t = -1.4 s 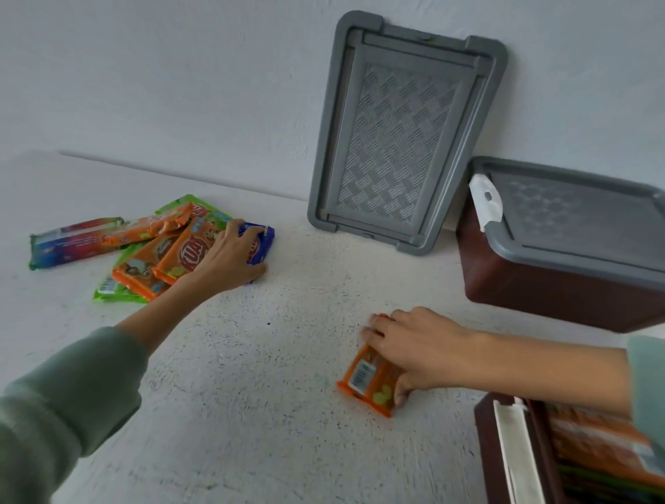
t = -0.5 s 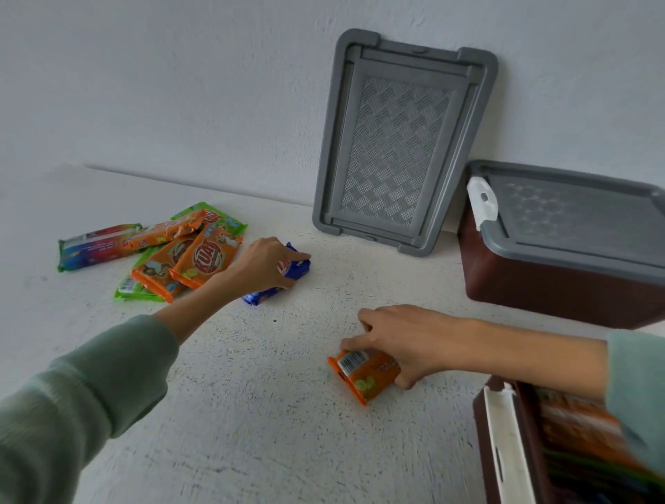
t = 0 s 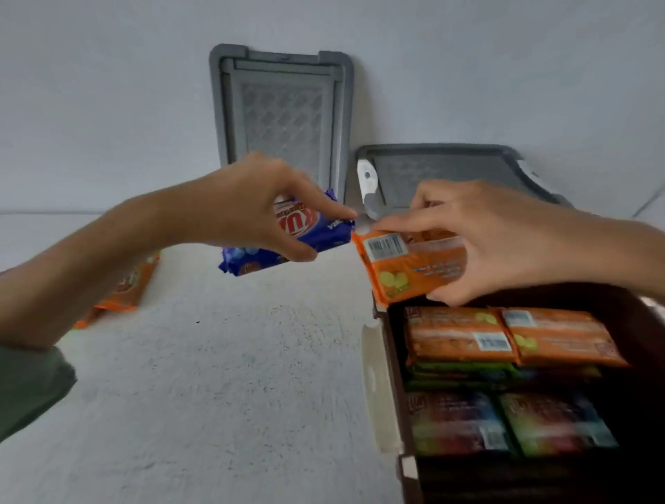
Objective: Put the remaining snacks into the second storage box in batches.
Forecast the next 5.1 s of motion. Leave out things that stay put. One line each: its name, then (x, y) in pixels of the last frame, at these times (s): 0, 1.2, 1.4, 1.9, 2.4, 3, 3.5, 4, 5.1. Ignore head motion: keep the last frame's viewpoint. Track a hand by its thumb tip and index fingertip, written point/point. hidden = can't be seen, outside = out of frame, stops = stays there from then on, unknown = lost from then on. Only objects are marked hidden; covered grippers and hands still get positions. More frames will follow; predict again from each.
blue snack pack: (289, 233) (483, 439) (484, 439) (466, 421) (466, 421) (466, 421) (466, 421) (466, 421) hidden
orange snack pack: (421, 262) (571, 438) (573, 436) (564, 424) (564, 424) (564, 424) (564, 424) (564, 424) hidden
orange snack pack: (131, 283) (131, 283) (131, 283) (131, 283) (131, 283) (170, 289) (198, 270) (440, 260) (577, 420)
orange snack pack: (75, 258) (75, 258) (75, 258) (75, 258) (75, 258) (73, 259) (65, 224) (295, 223) (481, 428)
left hand: (325, 256)/(368, 207) (490, 444)/(514, 397) (489, 439)/(514, 399) (369, 261)/(373, 243) (74, 258)/(70, 225) (89, 275)/(105, 239) (83, 241)/(103, 191) (302, 258)/(361, 186) (452, 483)/(462, 395)
right hand: (418, 299)/(351, 225) (585, 459)/(552, 419) (589, 475)/(542, 415) (399, 298)/(356, 248) (101, 276)/(91, 247) (138, 306)/(139, 254) (181, 292)/(154, 248) (445, 305)/(359, 242) (620, 488)/(512, 396)

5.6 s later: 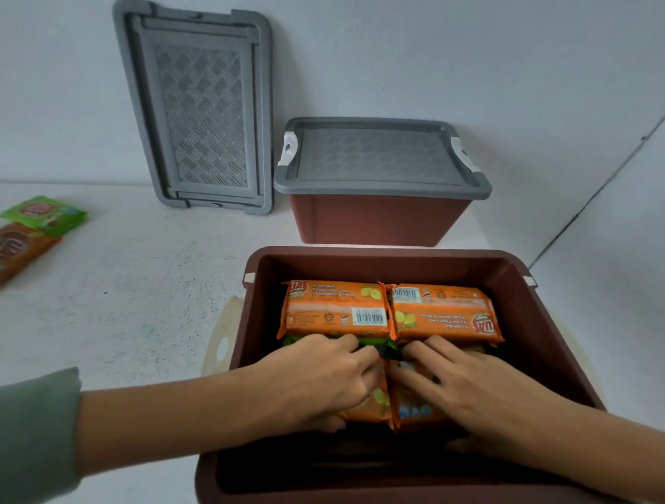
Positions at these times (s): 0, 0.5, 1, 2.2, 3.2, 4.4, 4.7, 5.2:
orange snack pack: (434, 393) (412, 400) (412, 400) hidden hidden hidden hidden hidden
orange snack pack: (348, 397) (310, 398) hidden hidden hidden hidden hidden hidden
orange snack pack: (19, 250) (19, 250) (19, 250) (46, 226) (443, 398) hidden hidden hidden
rainbow snack pack: outside outside outside outside (340, 398) hidden hidden hidden
left hand: (360, 407)/(397, 345) (336, 355)/(362, 310) outside outside (359, 435)/(400, 370) outside/(0, 129) outside (10, 264)/outside
right hand: (478, 498)/(409, 378) (356, 369)/(330, 320) (6, 223)/outside (16, 244)/outside (434, 428)/(383, 347) (20, 204)/outside (9, 222)/outside (22, 232)/(6, 210)

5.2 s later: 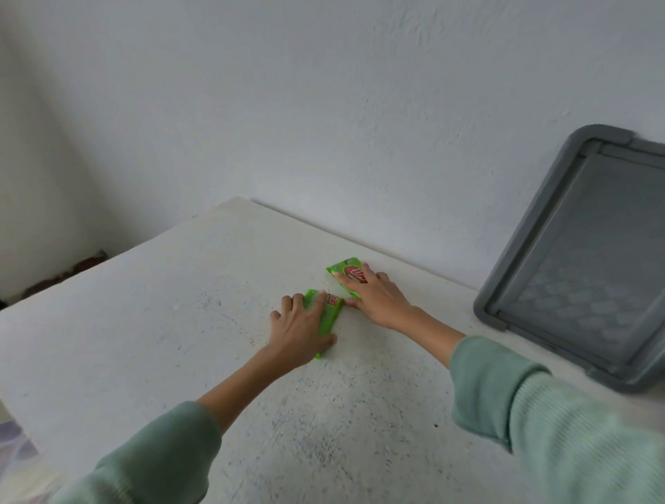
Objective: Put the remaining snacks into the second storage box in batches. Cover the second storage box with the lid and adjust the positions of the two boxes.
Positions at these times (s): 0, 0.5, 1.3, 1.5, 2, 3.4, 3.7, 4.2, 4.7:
green snack pack: (319, 320) (342, 308) hidden hidden outside hidden hidden outside outside
green snack pack: (352, 276) (389, 283) hidden hidden outside hidden hidden outside outside
gray storage box lid: (603, 260) (603, 260) (603, 260) (603, 260) (603, 260) (619, 261) (620, 260) outside hidden
left hand: (337, 330)/(324, 283) (353, 323)/(355, 272) unknown
right hand: (343, 294)/(335, 267) (381, 303)/(369, 249) unknown

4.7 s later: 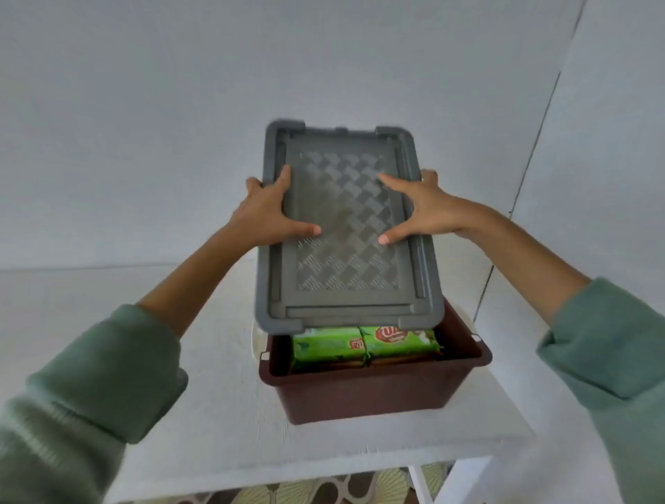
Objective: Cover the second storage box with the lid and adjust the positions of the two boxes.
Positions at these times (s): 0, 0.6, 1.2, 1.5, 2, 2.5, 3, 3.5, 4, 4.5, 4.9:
gray storage box lid: (345, 223) (361, 323) (359, 329) (363, 333) (369, 320) (368, 322) (361, 322) (362, 323) (366, 323) (366, 325) (309, 332)
brown storage box: (369, 369) (369, 369) (369, 369) (369, 369) (369, 369) (369, 369) (369, 369) (369, 369) (378, 388) (378, 393) (338, 407)
left hand: (321, 229)/(286, 163) (329, 314)/(308, 283) (353, 276)/(358, 260) (326, 278)/(325, 263) (308, 321)/(279, 321) (315, 310)/(307, 282) (307, 311)/(297, 281) (291, 297)/(294, 261) (277, 298)/(278, 266) (286, 303)/(295, 276) (224, 307)/(250, 285)
right hand: (379, 242)/(380, 171) (374, 321)/(380, 285) (414, 377)/(417, 322) (426, 324)/(433, 307) (415, 286)/(418, 272) (416, 291)/(417, 274) (422, 296)/(426, 269) (436, 287)/(432, 263) (436, 288)/(436, 277) (428, 296)/(437, 279) (377, 300)/(391, 279)

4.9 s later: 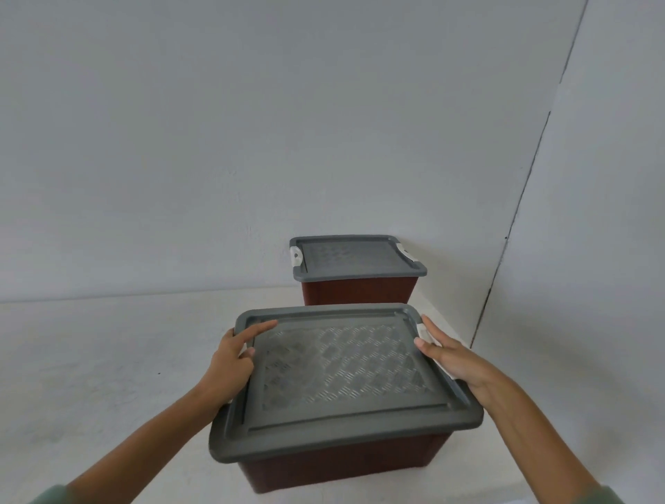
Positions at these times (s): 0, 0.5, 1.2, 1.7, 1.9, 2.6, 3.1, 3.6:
gray storage box lid: (340, 369) (214, 370) (187, 366) (180, 355) (185, 342) (208, 276) (214, 262) (215, 261)
brown storage box: (345, 442) (110, 447) (21, 447) (76, 387) (85, 359) (143, 282) (163, 261) (162, 268)
left hand: (250, 346)/(276, 320) (115, 349)/(156, 323) (170, 356)/(172, 324) (165, 369)/(199, 321) (177, 351)/(207, 310) (217, 280)/(220, 260) (222, 265)/(224, 248) (210, 255)/(215, 249)
right hand: (411, 334)/(419, 311) (292, 335)/(313, 310) (197, 356)/(224, 336) (223, 327)/(222, 355) (216, 311)/(228, 327) (235, 261)/(239, 286) (238, 249)/(242, 270) (241, 251)/(245, 273)

